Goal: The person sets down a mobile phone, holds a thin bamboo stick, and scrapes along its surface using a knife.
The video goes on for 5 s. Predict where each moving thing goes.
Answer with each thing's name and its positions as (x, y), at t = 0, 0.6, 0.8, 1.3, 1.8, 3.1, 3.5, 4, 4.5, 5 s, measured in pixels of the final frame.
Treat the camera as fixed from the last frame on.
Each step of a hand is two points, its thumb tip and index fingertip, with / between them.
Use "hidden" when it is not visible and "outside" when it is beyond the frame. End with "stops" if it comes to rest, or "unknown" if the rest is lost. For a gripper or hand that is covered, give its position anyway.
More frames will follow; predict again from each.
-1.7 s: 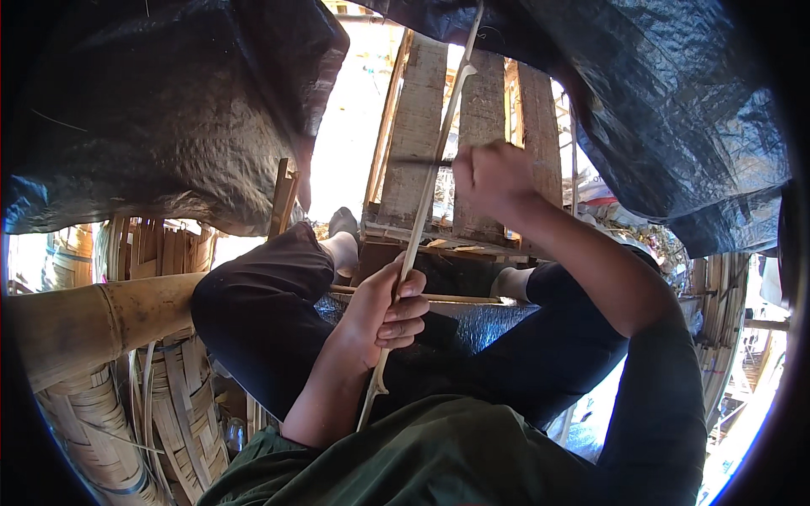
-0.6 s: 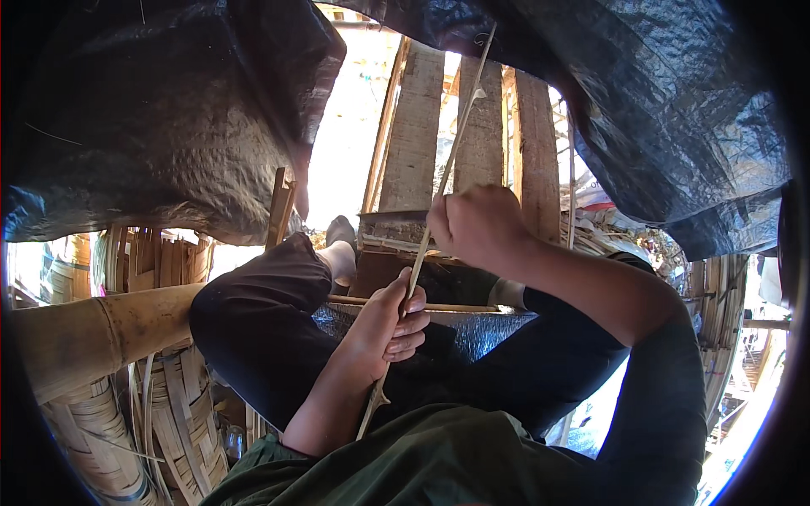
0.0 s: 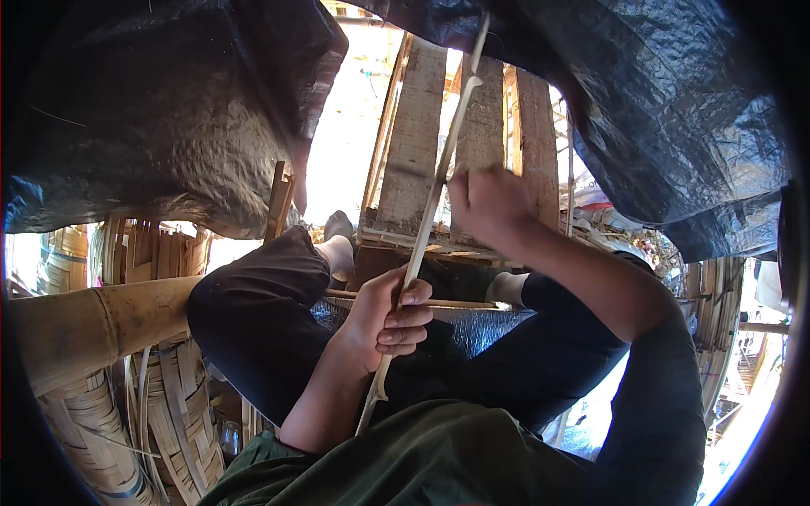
knife with dark blade: (433, 177) (420, 233) (430, 198) (419, 246) (411, 250) (419, 234) (431, 194) (419, 244) (443, 179) (420, 226)
left hand: (413, 271)/(400, 303) (409, 272)/(393, 299) (413, 273)/(396, 302) (405, 260)/(406, 307) (397, 256)/(404, 303) (399, 255)/(406, 299) (397, 257)/(405, 302) (400, 258)/(408, 305) (402, 258)/(407, 303) (408, 258)/(413, 304)
right hand: (453, 182)/(472, 206) (444, 215)/(466, 239) (448, 194)/(469, 216) (445, 218)/(473, 243) (441, 217)/(466, 244) (447, 196)/(465, 222) (448, 196)/(469, 224) (444, 213)/(465, 238) (460, 172)/(478, 199) (445, 216)/(465, 235)

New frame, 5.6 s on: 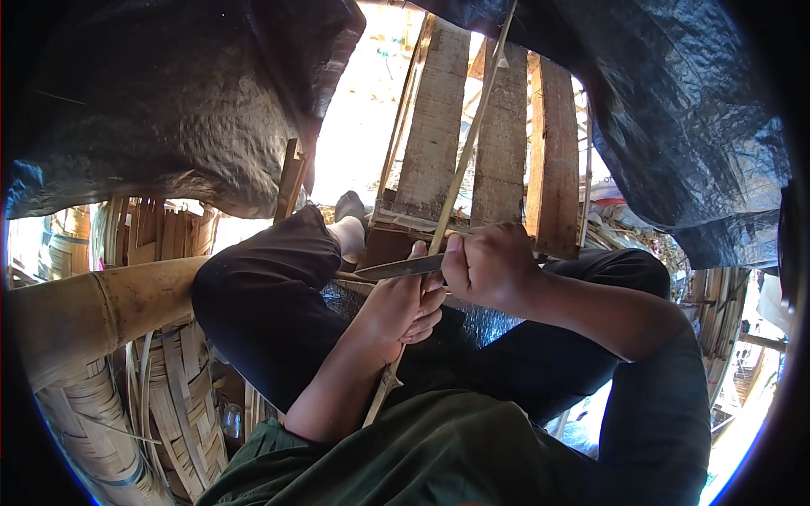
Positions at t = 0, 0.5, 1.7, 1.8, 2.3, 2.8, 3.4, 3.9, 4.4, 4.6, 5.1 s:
knife with dark blade: (425, 264) (423, 262) (434, 223) (455, 175) (451, 182) (438, 206) (454, 172) (426, 243) (422, 245) (432, 209) (440, 194)
left hand: (420, 243)/(428, 289) (417, 241)/(426, 288) (418, 242)/(426, 292) (412, 243)/(420, 292) (411, 241)/(418, 289) (420, 249)/(419, 291) (424, 261)/(412, 292) (432, 270)/(410, 295) (425, 263)/(407, 290) (427, 262)/(410, 291) (424, 255)/(412, 291)
right hand: (449, 245)/(471, 268) (450, 241)/(466, 262) (461, 206)/(485, 232) (476, 173)/(496, 204) (470, 181)/(492, 206) (464, 193)/(488, 219) (472, 176)/(493, 205) (463, 217)/(479, 238) (454, 220)/(471, 237) (458, 206)/(476, 226) (461, 192)/(483, 220)

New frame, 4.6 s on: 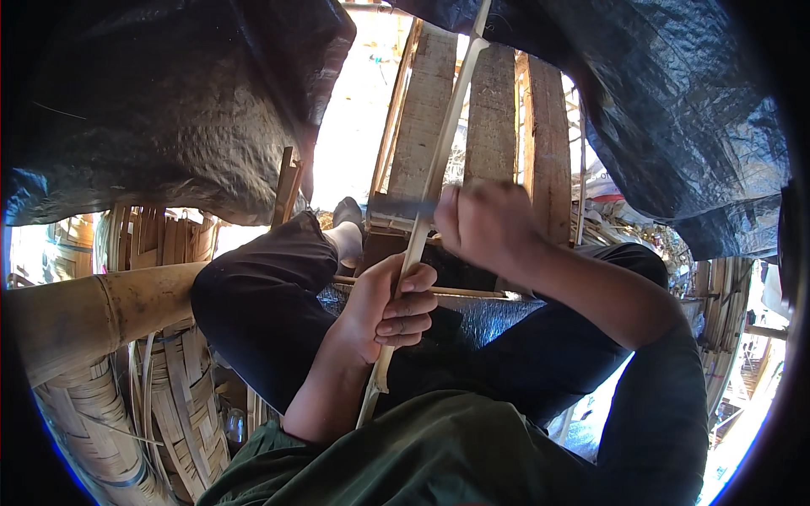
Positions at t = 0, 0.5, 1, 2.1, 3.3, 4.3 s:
thin bamboo stick: (425, 209) (430, 207) (426, 210) (435, 208) (433, 205) (459, 210)
knife with dark blade: (420, 209) (429, 194) (423, 218) (457, 143) (450, 162) (515, 107)
left hand: (417, 261)/(400, 289) (415, 254)/(402, 289) (406, 240)/(411, 286) (411, 239)/(418, 286) (411, 246)/(413, 295) (428, 250)/(431, 295)
right hand: (446, 204)/(465, 225) (448, 191)/(473, 218) (447, 197)/(471, 225) (472, 148)/(488, 174) (485, 145)/(501, 173) (521, 102)/(530, 127)

